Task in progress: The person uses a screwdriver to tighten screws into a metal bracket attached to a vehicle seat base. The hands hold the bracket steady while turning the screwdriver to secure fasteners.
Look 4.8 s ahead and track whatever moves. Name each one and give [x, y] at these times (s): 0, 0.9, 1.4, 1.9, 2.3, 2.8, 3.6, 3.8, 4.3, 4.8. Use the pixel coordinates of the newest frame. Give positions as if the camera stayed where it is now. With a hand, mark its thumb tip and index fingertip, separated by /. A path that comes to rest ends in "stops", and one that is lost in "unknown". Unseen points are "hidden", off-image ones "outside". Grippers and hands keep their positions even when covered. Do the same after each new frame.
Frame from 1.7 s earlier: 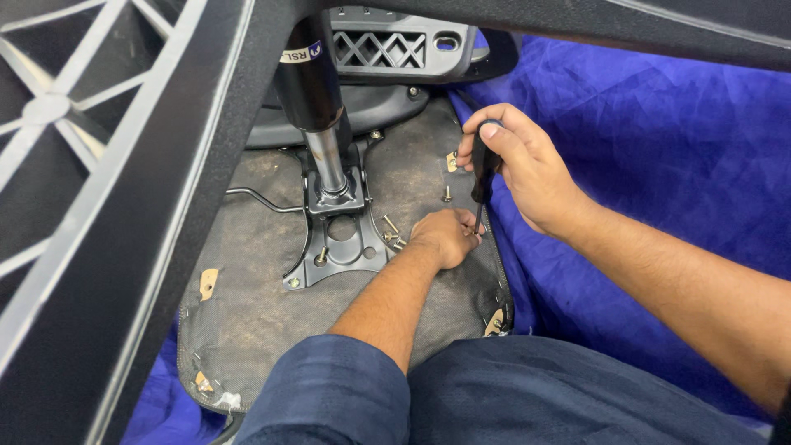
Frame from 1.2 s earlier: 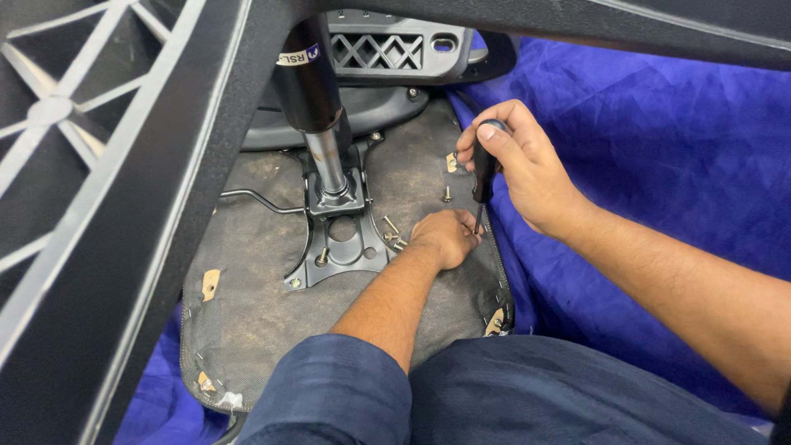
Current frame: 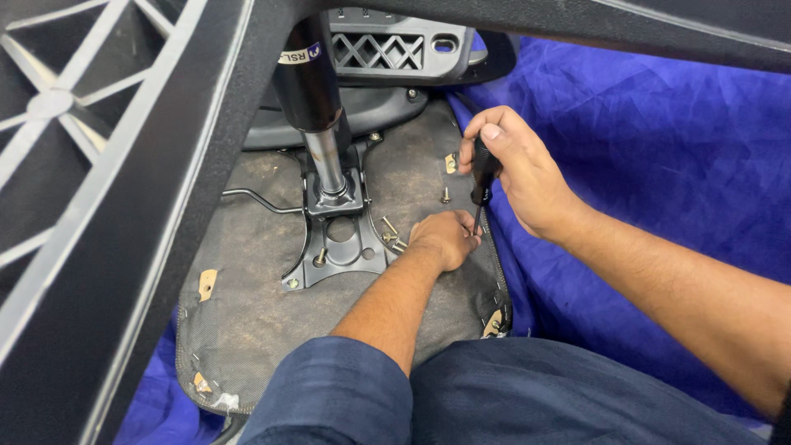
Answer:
right hand: [487, 129]/[469, 135] [482, 130]/[475, 135] [477, 136]/[459, 142] [486, 129]/[474, 137] [486, 134]/[463, 148] [484, 132]/[476, 143] [477, 143]/[475, 145] [479, 140]/[475, 144] [483, 142]/[461, 151] [477, 142]/[461, 148]

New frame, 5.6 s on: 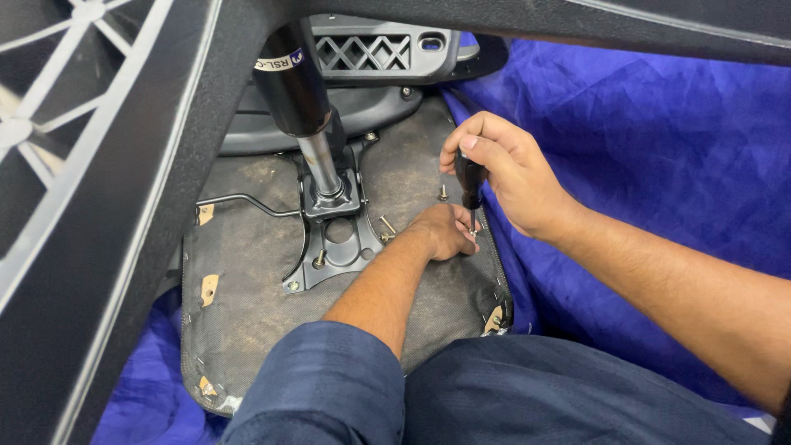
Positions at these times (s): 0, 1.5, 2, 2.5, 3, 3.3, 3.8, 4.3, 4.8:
right hand: [467, 142]/[452, 154] [469, 137]/[464, 141] [476, 139]/[449, 146] [468, 139]/[458, 147] [470, 145]/[448, 162] [466, 141]/[464, 146] [454, 153]/[450, 156] [463, 150]/[438, 159] [468, 143]/[462, 150]

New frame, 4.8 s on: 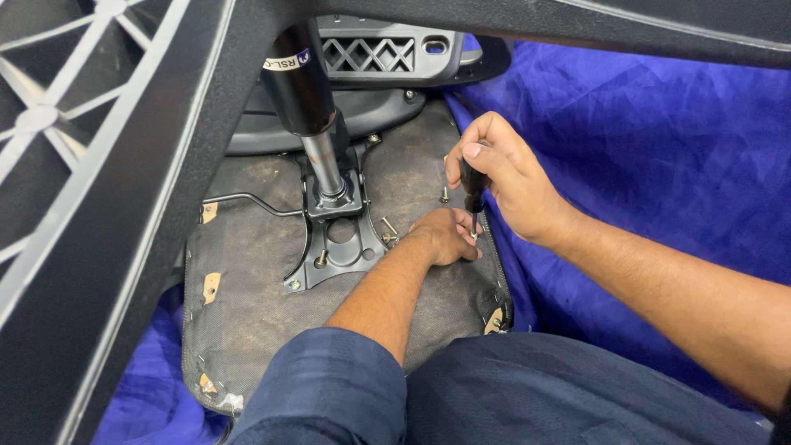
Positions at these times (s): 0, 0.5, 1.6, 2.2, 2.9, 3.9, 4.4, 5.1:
right hand: [472, 145]/[466, 153] [473, 153]/[456, 169] [477, 147]/[467, 160] stops

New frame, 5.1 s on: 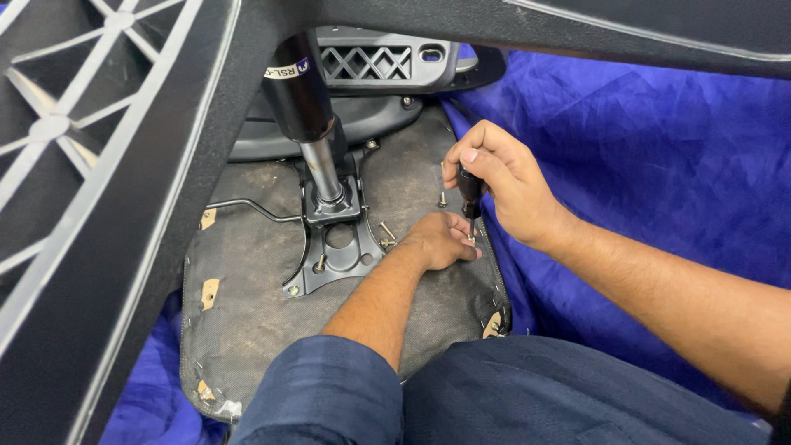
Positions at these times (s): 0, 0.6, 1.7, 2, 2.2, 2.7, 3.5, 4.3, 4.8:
right hand: [467, 151]/[459, 165] [471, 154]/[471, 160] [475, 153]/[471, 162] [469, 158]/[461, 175] [472, 157]/[456, 175] [472, 147]/[474, 152] [465, 156]/[456, 168] [464, 149]/[451, 161] [459, 156]/[458, 158]

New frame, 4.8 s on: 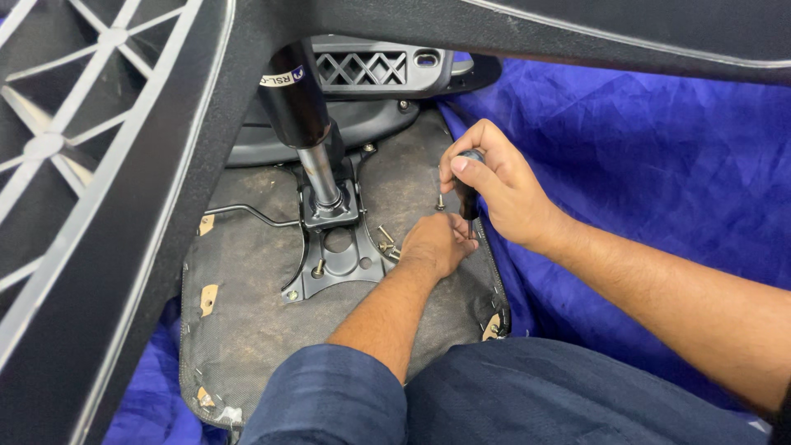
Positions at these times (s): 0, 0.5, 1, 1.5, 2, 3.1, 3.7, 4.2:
black-handled screwdriver: [467, 197] [471, 194] [473, 198] [487, 194] [481, 199] [479, 195] stops
right hand: [456, 159]/[456, 161] [466, 157]/[453, 162] [465, 165]/[461, 161] [497, 153]/[481, 154] [489, 168]/[471, 175] [477, 156]/[476, 158] [479, 155]/[464, 157] [495, 154]/[472, 155]

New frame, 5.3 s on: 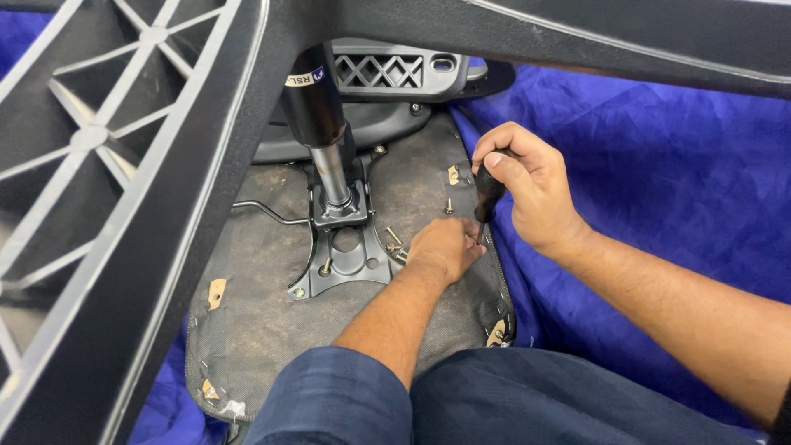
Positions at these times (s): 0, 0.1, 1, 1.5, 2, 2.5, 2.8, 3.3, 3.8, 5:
right hand: [491, 158]/[481, 162] [494, 157]/[480, 161] [503, 149]/[499, 153] [500, 155]/[484, 163] [486, 162]/[490, 154] [494, 168]/[488, 147] [503, 167]/[494, 155] [506, 163]/[485, 157] [486, 170]/[475, 165] [492, 163]/[482, 161]

